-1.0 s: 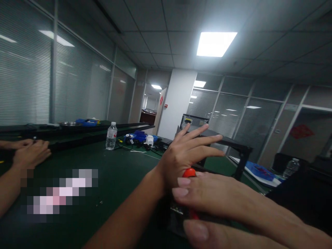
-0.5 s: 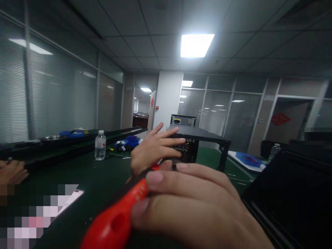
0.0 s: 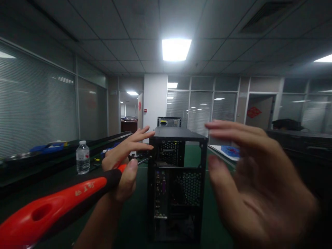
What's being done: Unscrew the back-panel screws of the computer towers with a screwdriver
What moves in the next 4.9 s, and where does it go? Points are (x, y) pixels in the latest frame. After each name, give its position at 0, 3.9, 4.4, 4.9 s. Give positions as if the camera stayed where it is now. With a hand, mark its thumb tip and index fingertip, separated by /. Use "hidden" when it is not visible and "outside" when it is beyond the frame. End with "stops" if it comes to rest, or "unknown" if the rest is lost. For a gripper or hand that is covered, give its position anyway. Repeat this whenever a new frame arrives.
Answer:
left hand: (139, 157)/(153, 148) (139, 152)/(147, 131) (148, 146)/(151, 135) (149, 147)/(152, 140)
right hand: (209, 146)/(215, 122) (74, 218)/(72, 214) (57, 225)/(65, 212) unknown

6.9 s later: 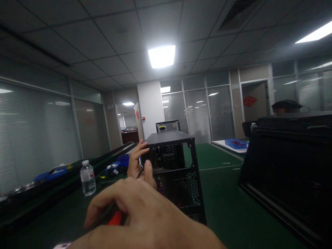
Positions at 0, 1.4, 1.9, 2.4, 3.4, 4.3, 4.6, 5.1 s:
red and black screwdriver: (117, 216) hidden hidden hidden (166, 168) hidden hidden hidden
left hand: (149, 158)/(149, 149) (152, 160)/(155, 153) (152, 159)/(157, 155) (153, 159)/(158, 157) (152, 158)/(159, 157) (137, 160)/(135, 144) (115, 175)/(123, 172) outside

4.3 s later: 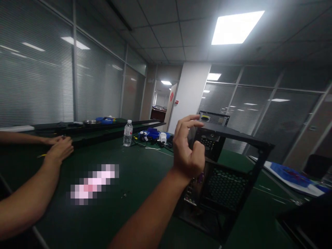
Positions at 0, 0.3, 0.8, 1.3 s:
left hand: (198, 144)/(207, 129) (190, 150)/(205, 152) (121, 203)/(127, 198) (128, 192)/(129, 195)

